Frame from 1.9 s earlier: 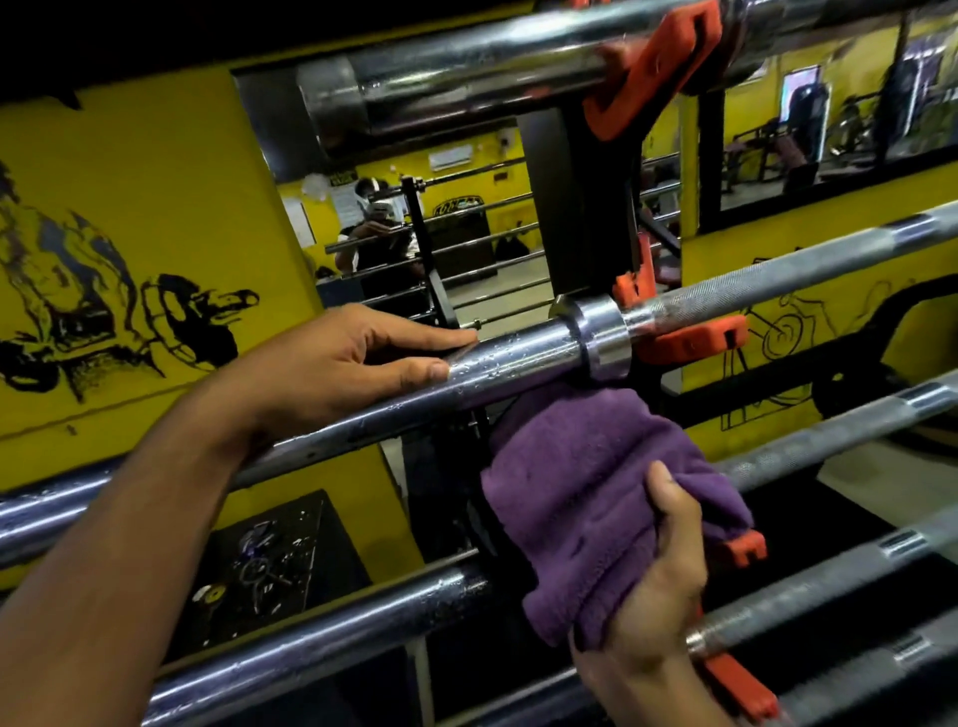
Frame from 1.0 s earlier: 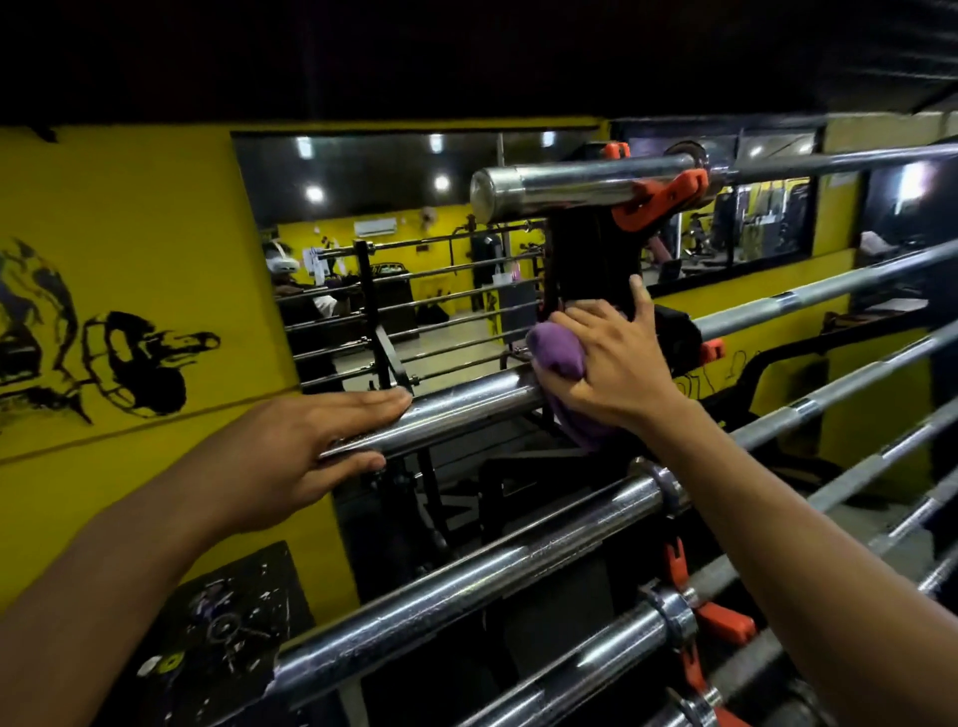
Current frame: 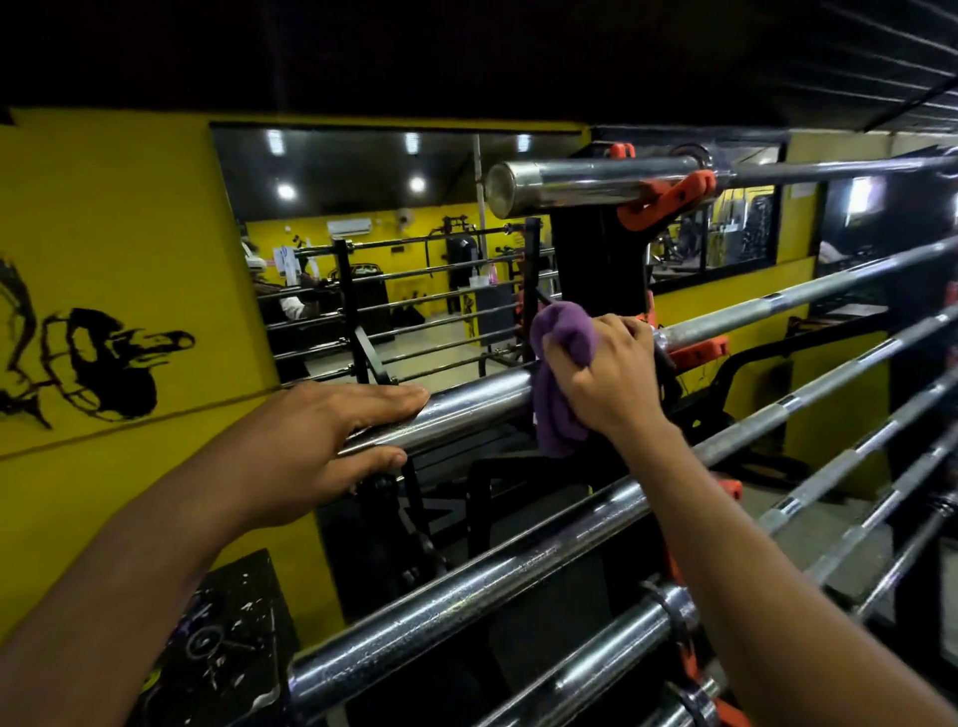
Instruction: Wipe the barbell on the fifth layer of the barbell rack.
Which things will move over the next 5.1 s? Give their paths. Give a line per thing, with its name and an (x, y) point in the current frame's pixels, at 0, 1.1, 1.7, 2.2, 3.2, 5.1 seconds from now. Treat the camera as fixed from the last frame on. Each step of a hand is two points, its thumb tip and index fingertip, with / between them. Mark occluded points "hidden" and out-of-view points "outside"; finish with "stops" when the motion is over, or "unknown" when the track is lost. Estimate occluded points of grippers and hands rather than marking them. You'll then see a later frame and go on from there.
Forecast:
purple cleaning cloth: (560, 372) (568, 385) (550, 400) (562, 401) (483, 409) (484, 423)
left hand: (415, 457)/(436, 387) (404, 447)/(437, 382) (404, 447)/(434, 379) (405, 445)/(435, 379) (259, 442)/(328, 387) (142, 437)/(282, 438)
right hand: (542, 337)/(553, 352) (565, 355)/(558, 346) (588, 372)/(537, 374) (603, 357)/(564, 361) (463, 383)/(499, 349) (484, 379)/(468, 375)

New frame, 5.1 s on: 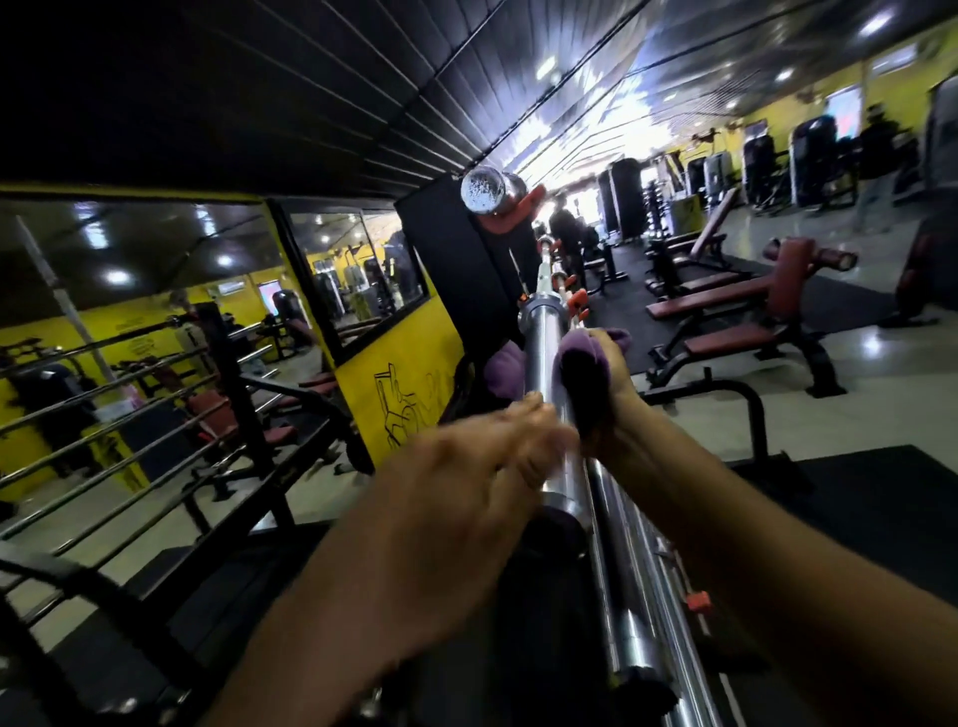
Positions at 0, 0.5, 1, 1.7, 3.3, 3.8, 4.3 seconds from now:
purple cleaning cloth: (573, 372) (581, 436) (594, 546) (513, 362) (538, 429) (743, 490) outside
left hand: (566, 426)/(574, 404) (571, 320)/(567, 317) (565, 320)/(554, 336) (545, 334)/(541, 346) (552, 314)/(540, 317) unknown

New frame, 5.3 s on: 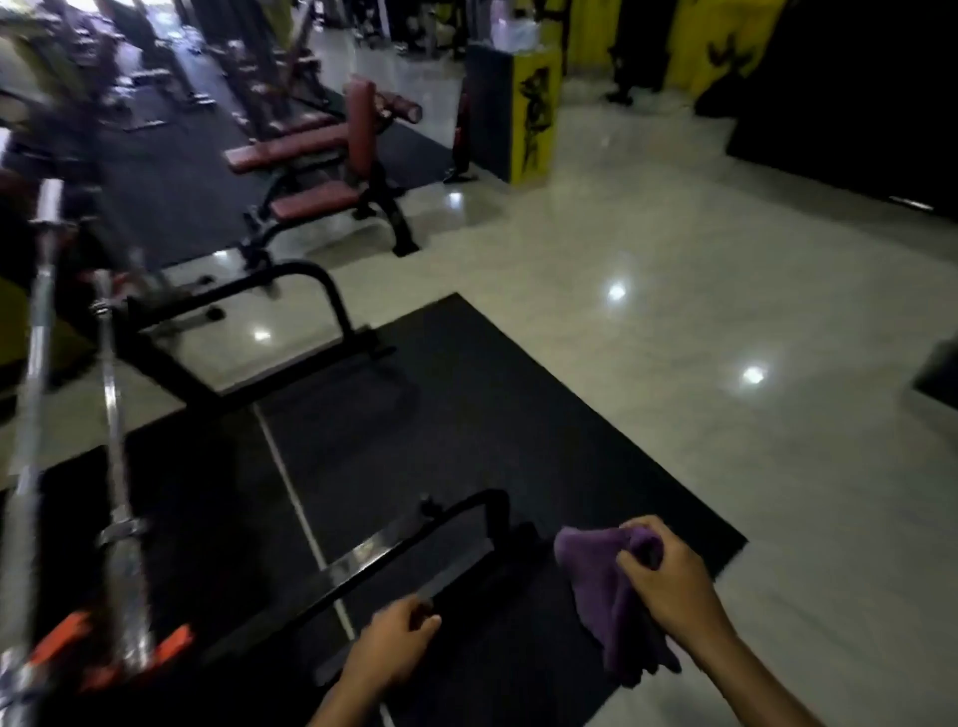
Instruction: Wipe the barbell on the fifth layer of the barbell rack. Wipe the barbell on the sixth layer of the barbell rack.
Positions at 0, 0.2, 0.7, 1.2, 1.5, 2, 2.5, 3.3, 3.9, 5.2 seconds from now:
purple cleaning cloth: (611, 592) (653, 542) (690, 405) (607, 320) (514, 279) (366, 227) (248, 205) (67, 136) (12, 91) outside
left hand: (444, 614)/(435, 616) (497, 529)/(490, 527) (562, 411)/(556, 411) (492, 356)/(487, 358) (434, 323)/(428, 325) (368, 230)/(346, 229) (238, 212)/(231, 213) (34, 112)/(27, 102) outside outside
right hand: (625, 552)/(623, 536) (679, 511)/(672, 502) (702, 401)/(709, 400) (611, 312)/(606, 302) (513, 270)/(508, 268) (367, 223)/(358, 215) (237, 189)/(242, 189) (71, 123)/(63, 130) outside outside

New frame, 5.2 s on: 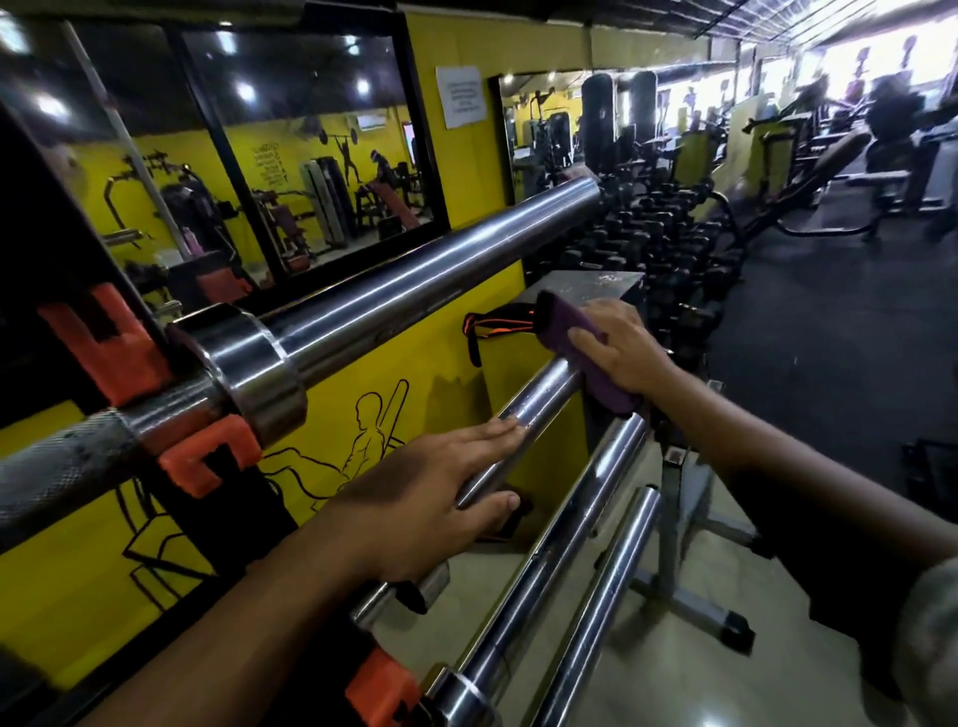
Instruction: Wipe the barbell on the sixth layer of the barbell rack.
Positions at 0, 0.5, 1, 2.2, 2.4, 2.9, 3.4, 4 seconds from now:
purple cleaning cloth: (581, 348) (580, 349) (569, 361) (518, 408) (526, 435) (454, 514) (474, 482) (478, 555)
left hand: (518, 496)/(530, 414) (516, 494)/(531, 417) (493, 489)/(512, 435) (427, 592)/(456, 513) (405, 622)/(435, 526) (369, 701)/(406, 567) (372, 697)/(411, 566) (371, 692)/(406, 566)
right hand: (572, 323)/(577, 337) (567, 325)/(573, 340) (557, 322)/(549, 338) (505, 389)/(500, 392) (509, 371)/(514, 390) (409, 463)/(410, 460) (446, 417)/(455, 437) (480, 487)/(461, 509)

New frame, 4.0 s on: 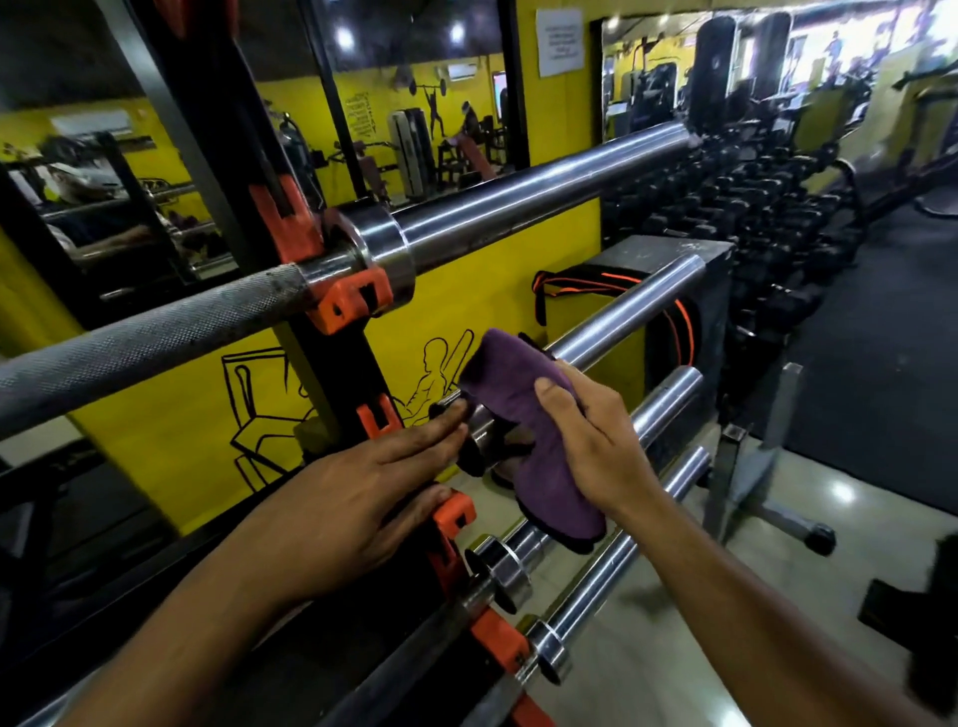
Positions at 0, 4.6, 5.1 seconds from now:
purple cleaning cloth: (531, 432) hidden (595, 378)

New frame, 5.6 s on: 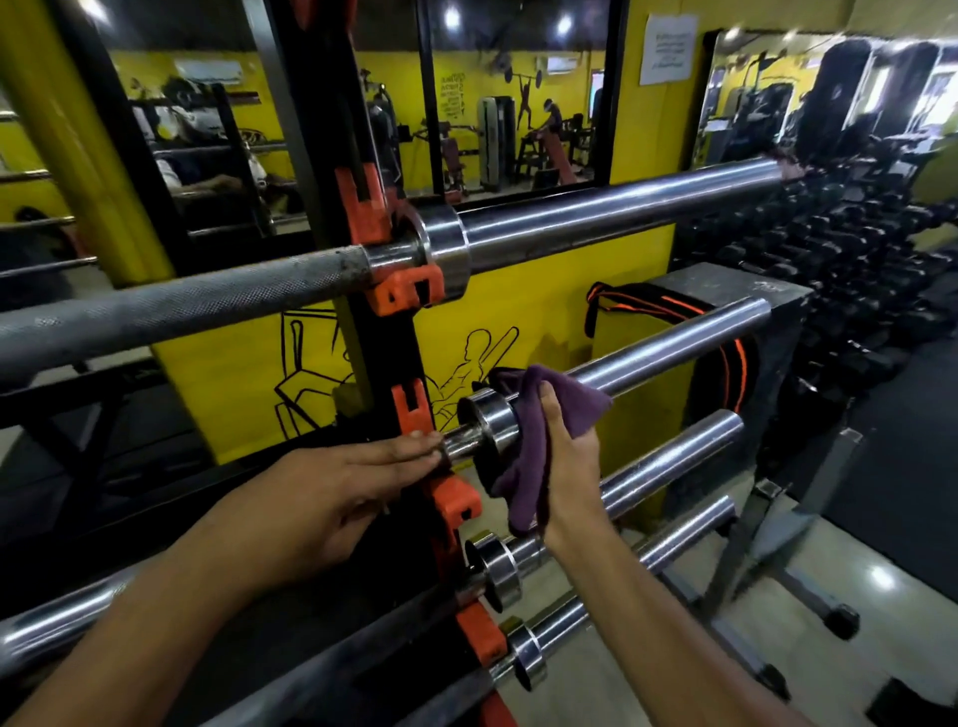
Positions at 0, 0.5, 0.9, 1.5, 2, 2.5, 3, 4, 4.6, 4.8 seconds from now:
purple cleaning cloth: (536, 438) (544, 470) (555, 511) (489, 437) (488, 420) (533, 506) (529, 536) (544, 508) (529, 510) (517, 511)
left hand: (381, 507)/(445, 450) (393, 497)/(447, 449) (395, 496)/(449, 445) (385, 501)/(427, 446) (389, 497)/(426, 450) (389, 495)/(429, 447) (386, 494)/(424, 446) (362, 500)/(424, 446) (390, 497)/(428, 446) (388, 499)/(424, 447)
right hand: (546, 383)/(536, 396) (528, 423)/(518, 442) (531, 466)/(538, 481) (440, 402)/(464, 396) (467, 443)/(481, 397) (556, 444)/(520, 449) (538, 469)/(517, 468) (476, 466)/(519, 469) (479, 483)/(505, 496) (487, 494)/(499, 508)

